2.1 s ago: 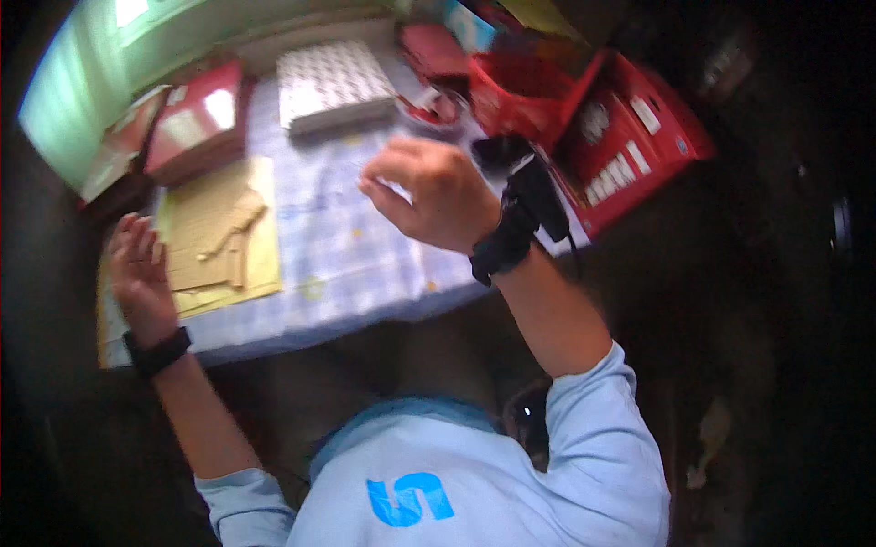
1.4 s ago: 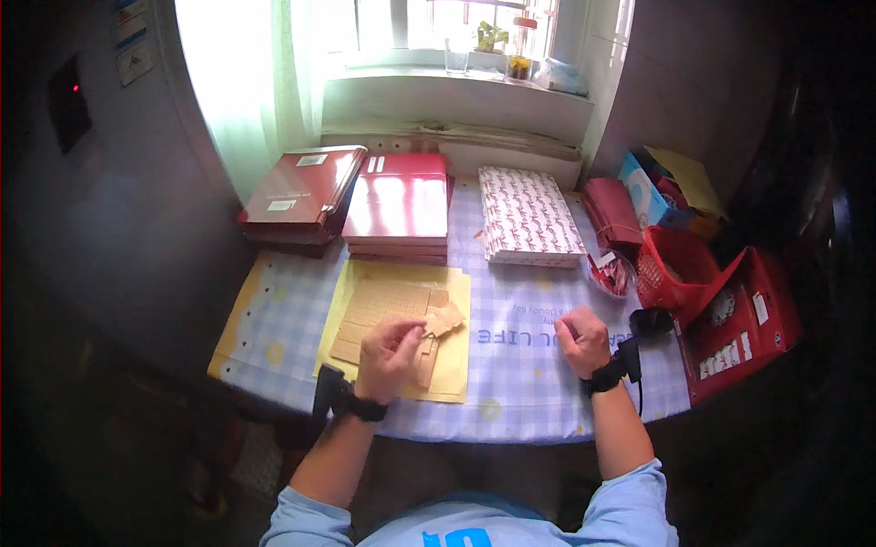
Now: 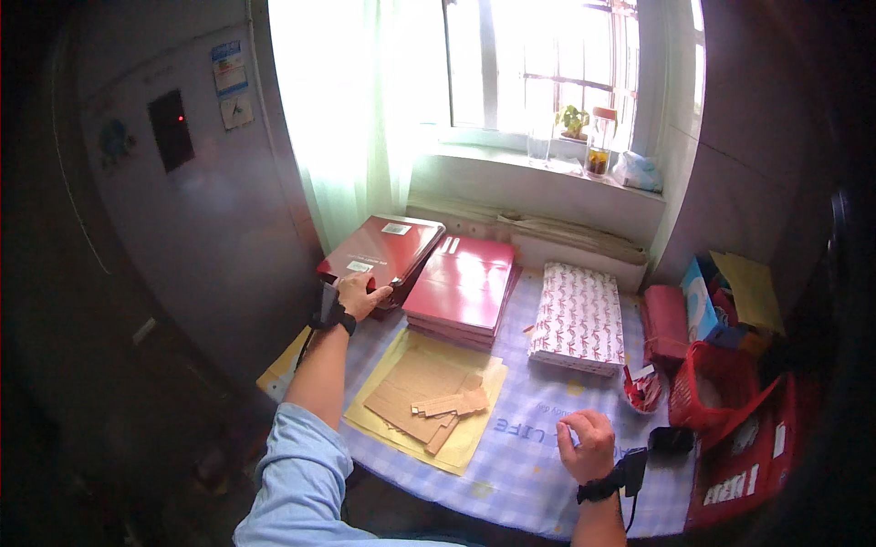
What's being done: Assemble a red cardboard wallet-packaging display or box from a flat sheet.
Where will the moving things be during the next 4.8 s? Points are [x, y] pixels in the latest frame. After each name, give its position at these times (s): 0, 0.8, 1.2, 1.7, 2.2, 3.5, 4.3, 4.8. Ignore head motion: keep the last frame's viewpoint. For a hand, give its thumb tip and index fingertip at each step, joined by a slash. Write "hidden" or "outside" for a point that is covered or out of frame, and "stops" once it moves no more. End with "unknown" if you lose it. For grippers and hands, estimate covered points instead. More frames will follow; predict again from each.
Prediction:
red die-cut cardboard wallet display sheet: [383, 250] [422, 245] [534, 385] [523, 375] [501, 447] [513, 440] [511, 442] [511, 448]
left hand: [389, 289]/[369, 278] [332, 268]/[346, 267] [449, 416]/[462, 412] [431, 386]/[465, 362] [500, 427]/[506, 380] [545, 408]/[547, 384] stops
right hand: [562, 427]/[565, 426] [560, 427]/[564, 421] [541, 442]/[542, 414] [577, 451]/[573, 423] [558, 458]/[550, 448] [569, 450]/[564, 437] [618, 432]/[621, 422] [581, 440]/[577, 431]

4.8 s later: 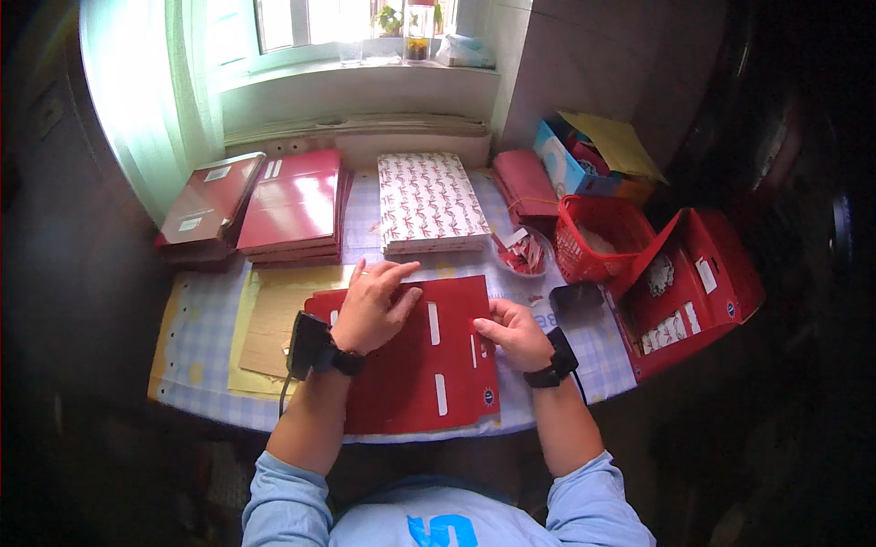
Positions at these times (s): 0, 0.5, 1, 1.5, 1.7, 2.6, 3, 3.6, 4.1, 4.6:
left hand: [417, 297]/[415, 268] [390, 347]/[382, 304] [388, 356]/[374, 311] [390, 340]/[390, 302] [391, 335]/[388, 334] [398, 348]/[390, 346] [402, 344]/[371, 336] [387, 339]/[389, 316] [391, 344]/[392, 335] [377, 347]/[379, 339]
right hand: [476, 322]/[468, 314] [472, 323]/[484, 284] [435, 348]/[441, 310] [435, 333]/[431, 314] [438, 331]/[438, 331] [441, 341]/[435, 335] [424, 343]/[447, 322] [444, 331]/[442, 313] [437, 331]/[435, 326] [438, 340]/[439, 337]

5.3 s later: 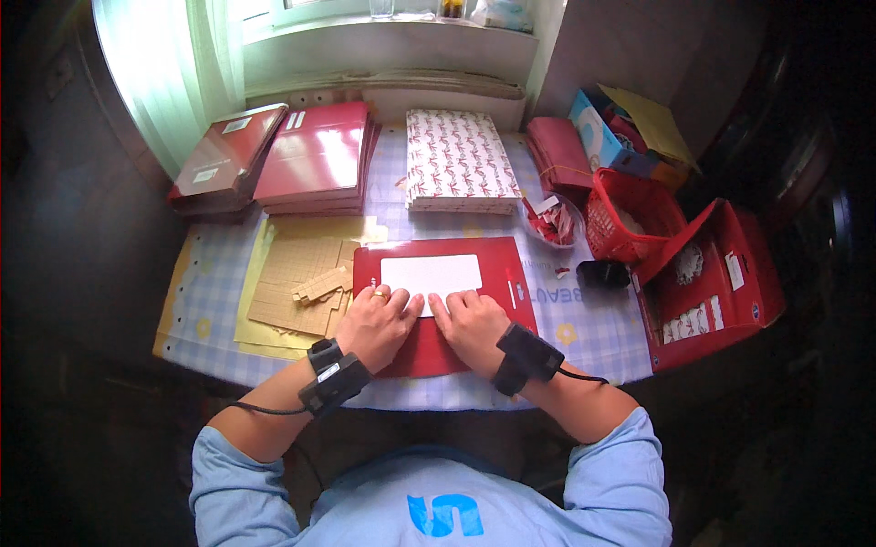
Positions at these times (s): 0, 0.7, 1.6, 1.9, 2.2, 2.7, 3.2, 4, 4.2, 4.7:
left hand: [395, 328]/[418, 298] [399, 359]/[421, 311] [390, 347]/[408, 333] [390, 335]/[408, 319] [401, 323]/[412, 296] [431, 294]/[398, 269] [408, 299]/[392, 269] [411, 289]/[411, 283] [409, 300]/[410, 294] [414, 308]/[415, 300]
right hand: [452, 320]/[435, 294] [468, 320]/[465, 296] [476, 338]/[470, 308] [466, 349]/[463, 313] [472, 308]/[463, 295] [444, 291]/[474, 254] [458, 293]/[474, 252] [453, 289]/[454, 287] [452, 303]/[455, 302] [456, 304]/[453, 299]

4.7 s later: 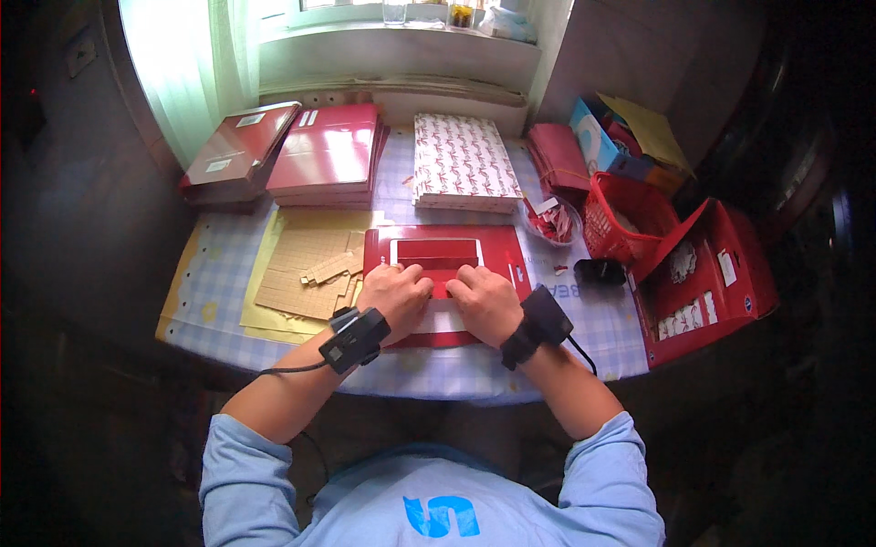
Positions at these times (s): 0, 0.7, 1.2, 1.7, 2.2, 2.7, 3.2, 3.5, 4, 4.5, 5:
left hand: [418, 300]/[419, 293] [426, 281]/[393, 273] [415, 285]/[387, 276] [406, 283]/[391, 260] [407, 327]/[387, 269] [403, 332]/[395, 285] [367, 296]/[344, 259] [359, 300]/[343, 262] [402, 360]/[375, 292] [393, 335]/[347, 272] [392, 343]/[365, 287]
right hand: [459, 298]/[456, 293] [449, 284]/[481, 272] [464, 287]/[487, 277] [479, 325]/[481, 314] [521, 279]/[529, 283] [501, 297]/[515, 293] [504, 296]/[508, 282] [513, 285]/[511, 280] [519, 270]/[513, 261] [513, 352]/[513, 269] [512, 341]/[507, 294]

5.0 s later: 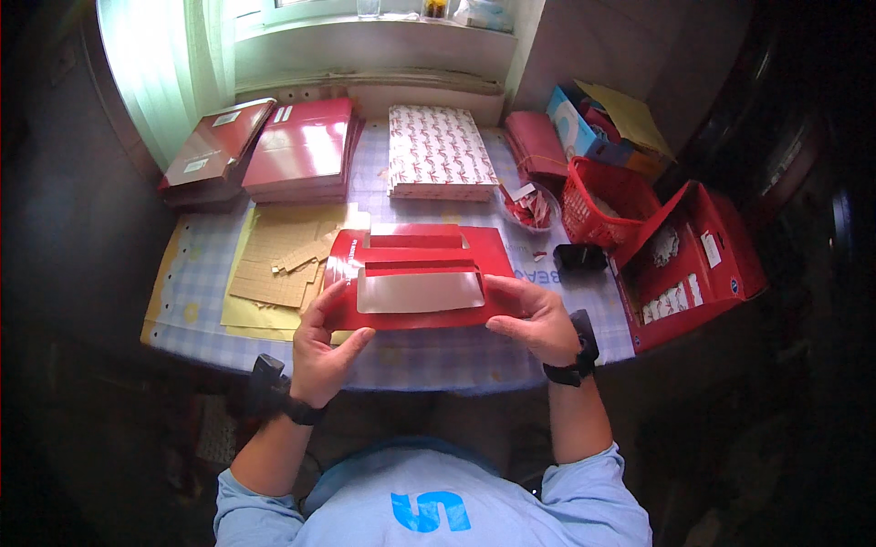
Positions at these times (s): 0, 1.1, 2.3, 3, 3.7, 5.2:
left hand: [370, 334]/[341, 279] [409, 338]/[406, 323] [395, 334]/[400, 317] [395, 337]/[398, 321] [393, 342]/[396, 322] [406, 380]/[395, 335]
right hand: [490, 328]/[483, 281] [486, 327]/[495, 277] [452, 332]/[448, 312] [445, 335]/[446, 315] [449, 340]/[446, 320] [424, 388]/[436, 333]

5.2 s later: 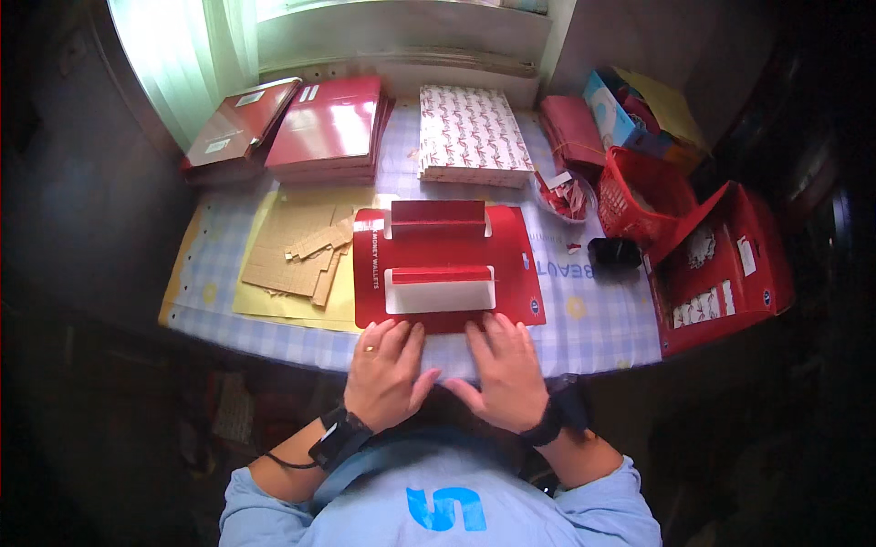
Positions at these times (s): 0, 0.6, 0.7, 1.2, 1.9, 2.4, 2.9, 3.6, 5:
red die-cut cardboard wallet display sheet: [446, 267] [446, 267] [446, 267] [447, 266] [413, 230] [448, 211] [511, 204] [442, 263] [452, 257]
left hand: [430, 373]/[421, 327] [412, 371]/[399, 331] [412, 370]/[400, 333] [363, 260]/[334, 223] [288, 229]/[292, 212] [382, 151]/[390, 139] [475, 187]/[552, 148] [424, 339]/[428, 305] [438, 331]/[450, 312]
right hand: [448, 383]/[464, 327] [478, 370]/[502, 329] [480, 367]/[503, 328] [506, 342]/[515, 313] [591, 248]/[588, 223] [482, 287]/[508, 237] [546, 243]/[552, 225] [523, 301]/[545, 274] [494, 331]/[497, 321]

